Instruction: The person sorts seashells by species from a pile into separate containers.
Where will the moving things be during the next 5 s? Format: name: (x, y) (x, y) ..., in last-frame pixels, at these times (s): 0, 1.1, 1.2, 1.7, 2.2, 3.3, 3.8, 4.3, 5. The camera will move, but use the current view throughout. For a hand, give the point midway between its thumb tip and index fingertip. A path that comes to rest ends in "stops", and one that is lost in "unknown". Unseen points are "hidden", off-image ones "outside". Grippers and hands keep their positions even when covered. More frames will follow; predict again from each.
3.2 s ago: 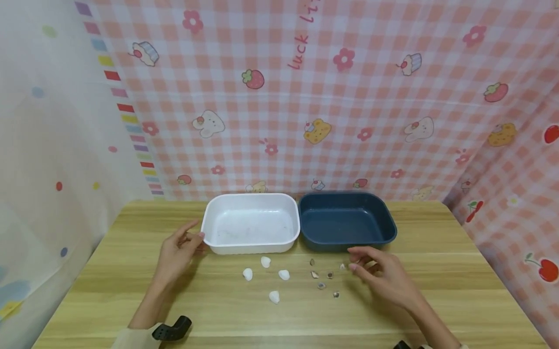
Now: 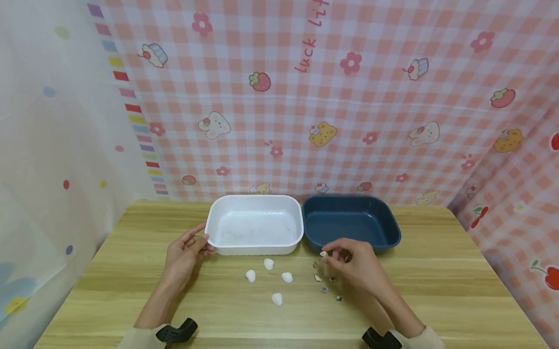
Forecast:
small cream spiral shell: (323, 253) (293, 224) (291, 223) (279, 229) stops
right hand: (320, 253) (290, 223) (289, 222) (285, 217) (290, 223) (310, 254) (324, 266) (328, 274) (329, 274)

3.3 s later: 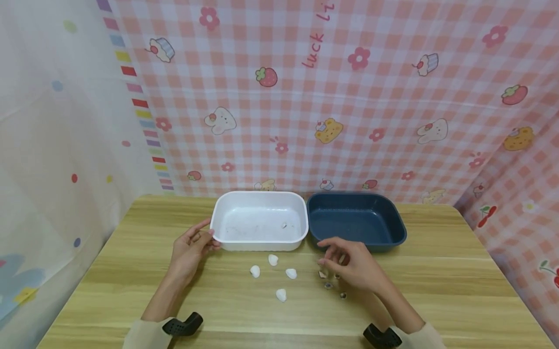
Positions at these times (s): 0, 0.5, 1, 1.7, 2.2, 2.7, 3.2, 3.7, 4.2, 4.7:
small dark brown spiral shell: (337, 275) (337, 275) (337, 275) (337, 274) (337, 273) (336, 274) (330, 263) (318, 249) (306, 232) (295, 225)
right hand: (315, 251) (328, 263) (332, 271) (333, 271) (333, 271) (333, 271) (327, 262) (316, 249) (303, 233) (293, 224)

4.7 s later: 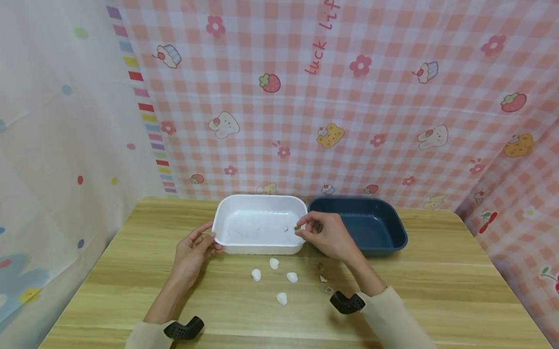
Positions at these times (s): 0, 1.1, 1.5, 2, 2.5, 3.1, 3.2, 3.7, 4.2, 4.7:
right hand: (295, 227) (296, 217) (300, 223) (308, 241) (313, 257) (317, 264) (317, 265) (317, 268) (318, 268) (321, 265)

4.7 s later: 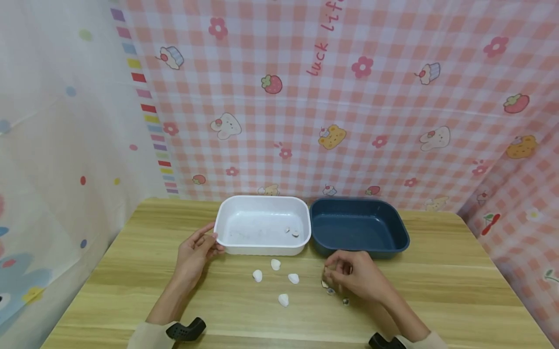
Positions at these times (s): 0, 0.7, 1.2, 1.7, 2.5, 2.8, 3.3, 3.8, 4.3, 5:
small brown spiral shell: (326, 269) (318, 248) (306, 234) (294, 228) (291, 237) stops
right hand: (323, 266) (313, 247) (302, 233) (291, 228) (286, 224) (289, 223) (296, 232) (304, 250) (312, 262) (320, 278)

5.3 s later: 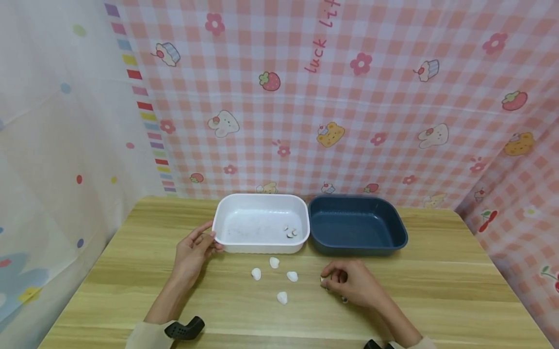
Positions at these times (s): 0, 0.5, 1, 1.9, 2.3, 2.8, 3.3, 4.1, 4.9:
pointed cream and tan shell: (322, 279) (322, 279) (322, 278) (320, 273) (318, 265) (309, 252) (299, 237) (287, 223) (276, 233)
right hand: (319, 276) (319, 275) (319, 276) (316, 270) (316, 263) (307, 250) (298, 237) (285, 222) (280, 219)

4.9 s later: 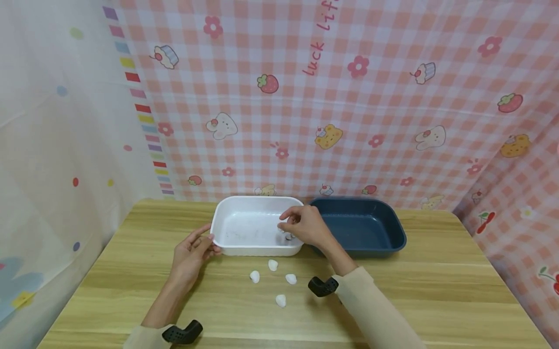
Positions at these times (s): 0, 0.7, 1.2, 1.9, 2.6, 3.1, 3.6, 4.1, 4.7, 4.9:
round grey spiral shell: (328, 291) (328, 291) (328, 291) (328, 291) (328, 291) (329, 291) (328, 290) (329, 290) (329, 279) (326, 273)
right hand: (278, 221) (288, 224) (298, 232) (316, 256) (325, 283) (325, 288) (324, 287) (325, 287) (325, 276) (321, 271)

